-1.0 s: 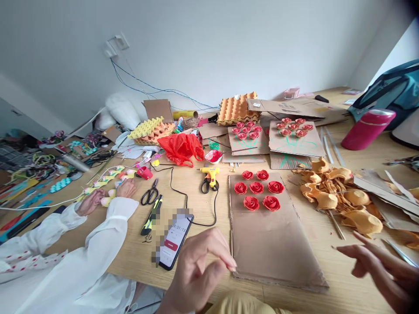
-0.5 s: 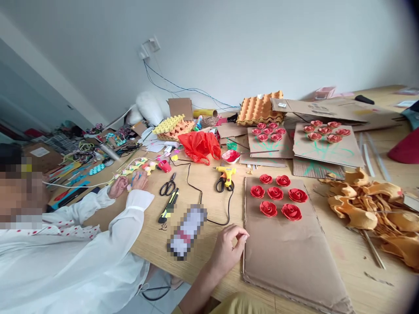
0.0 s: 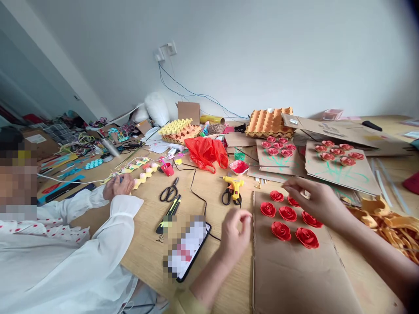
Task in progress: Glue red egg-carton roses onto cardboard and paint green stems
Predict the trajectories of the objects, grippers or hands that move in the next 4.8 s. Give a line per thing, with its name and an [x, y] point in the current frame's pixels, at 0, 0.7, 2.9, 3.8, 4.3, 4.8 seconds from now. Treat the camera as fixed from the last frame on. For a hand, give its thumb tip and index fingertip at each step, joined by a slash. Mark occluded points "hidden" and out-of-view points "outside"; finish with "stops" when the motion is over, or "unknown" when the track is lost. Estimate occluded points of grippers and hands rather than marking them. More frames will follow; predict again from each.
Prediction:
small cup of green paint: [240, 156] [240, 156] [261, 170] [279, 255] [283, 262] [286, 267]
long dark paintbrush: [245, 154] [242, 151] hidden outside outside [362, 284]
right hand: [287, 189]/[285, 193] [243, 154]/[246, 151] unknown

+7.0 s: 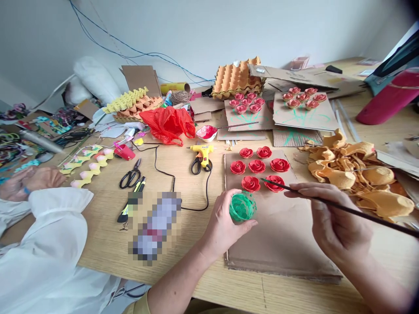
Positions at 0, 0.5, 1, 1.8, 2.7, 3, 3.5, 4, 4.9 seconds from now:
small cup of green paint: [242, 208] [242, 208] [243, 207] [242, 207] [242, 205] [242, 206] [243, 206] [250, 212] [244, 205]
long dark paintbrush: [340, 207] [294, 199] [296, 201] [294, 198] [324, 202] [307, 200] [329, 197] [321, 234] [328, 211]
left hand: [254, 222]/[242, 194] [253, 222]/[242, 194] [254, 222]/[242, 194] [253, 221]/[242, 193] [253, 221]/[242, 193] [253, 220]/[242, 193] [253, 221]/[241, 193] [260, 227]/[253, 195] [255, 220]/[243, 191]
right hand: [311, 202]/[301, 193] [283, 199]/[273, 189] [284, 200]/[273, 192] [283, 198]/[274, 189] [297, 202]/[289, 202] [289, 199]/[280, 194] [305, 202]/[298, 208] [301, 232]/[289, 227] [342, 212]/[322, 217]

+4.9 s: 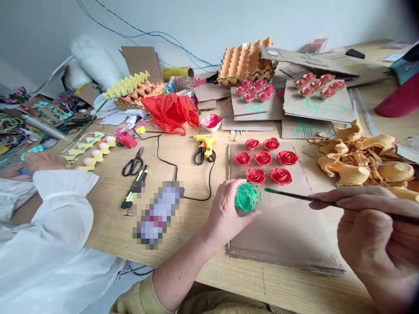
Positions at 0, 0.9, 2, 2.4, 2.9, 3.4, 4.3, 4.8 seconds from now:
long dark paintbrush: [344, 206] [345, 203] [355, 190] [305, 182] [315, 184] [363, 199] [337, 238] [340, 222]
right hand: [360, 208]/[336, 212] [312, 204]/[302, 207] [333, 186]/[312, 180] [293, 182]/[281, 178] [301, 185]/[289, 187] [375, 198]/[341, 194] [297, 226]/[280, 220] [309, 222]/[290, 216]

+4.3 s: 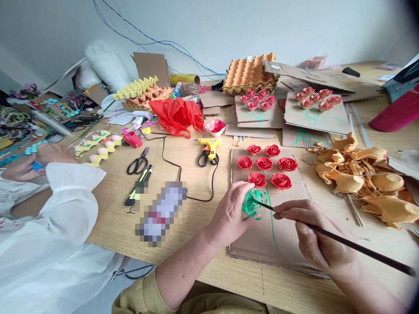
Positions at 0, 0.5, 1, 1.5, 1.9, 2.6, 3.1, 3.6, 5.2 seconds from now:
small cup of green paint: [253, 202] [252, 201] [237, 188] [233, 187] [235, 188] [235, 189] [235, 189] [235, 188] [248, 200]
long dark paintbrush: [333, 236] [335, 222] [376, 205] [331, 227] [314, 223] [302, 217] [312, 225] [344, 238] [370, 230]
left hand: [258, 215]/[257, 186] [254, 214]/[254, 186] [247, 201]/[237, 177] [243, 197]/[232, 178] [245, 199]/[233, 179] [245, 199]/[234, 178] [245, 199]/[234, 178] [245, 199]/[233, 177] [254, 215]/[250, 187]
right hand: [296, 226]/[281, 220] [308, 222]/[290, 216] [353, 204]/[337, 200] [315, 224]/[301, 219] [295, 219]/[286, 214] [290, 215]/[280, 212] [296, 222]/[287, 221] [326, 239]/[316, 253] [353, 227]/[336, 221]

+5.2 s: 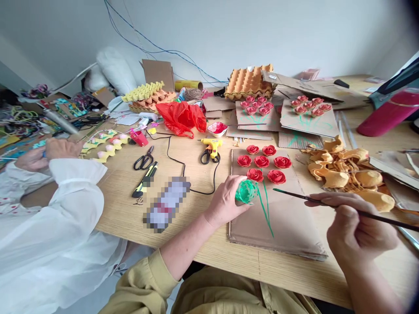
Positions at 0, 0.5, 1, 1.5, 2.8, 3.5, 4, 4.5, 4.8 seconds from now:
long dark paintbrush: [346, 208] [312, 209] [326, 217] [338, 214] hidden [330, 176] [338, 186] [348, 233] [375, 233]
right hand: [333, 207]/[319, 203] [302, 206]/[290, 200] [308, 213]/[297, 212] [333, 216]/[320, 229] unknown

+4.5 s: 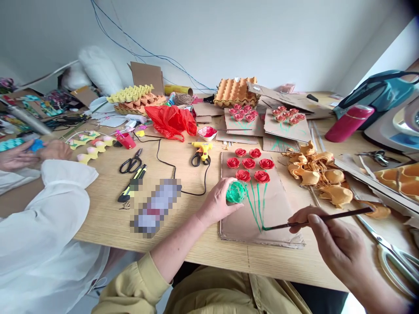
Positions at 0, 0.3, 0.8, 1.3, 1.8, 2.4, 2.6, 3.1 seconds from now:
small cup of green paint: [236, 193] [236, 193] [239, 197] [238, 196] [210, 174] [212, 175] [211, 175] [215, 176]
long dark paintbrush: [318, 219] [336, 216] [283, 207] [294, 201] [245, 192] [242, 188] [249, 196] [279, 212]
left hand: [242, 205]/[238, 183] [242, 206]/[238, 183] [246, 210]/[245, 185] [243, 207]/[241, 183] [217, 181]/[206, 165] [219, 182]/[207, 165] [220, 183]/[208, 165] [222, 184]/[211, 167]
right hand: [310, 218]/[296, 226] [323, 218]/[306, 221] [271, 208]/[260, 207] [285, 202]/[271, 201] [244, 193]/[235, 192] [239, 190]/[231, 189] [244, 197]/[237, 197] [271, 214]/[269, 224]

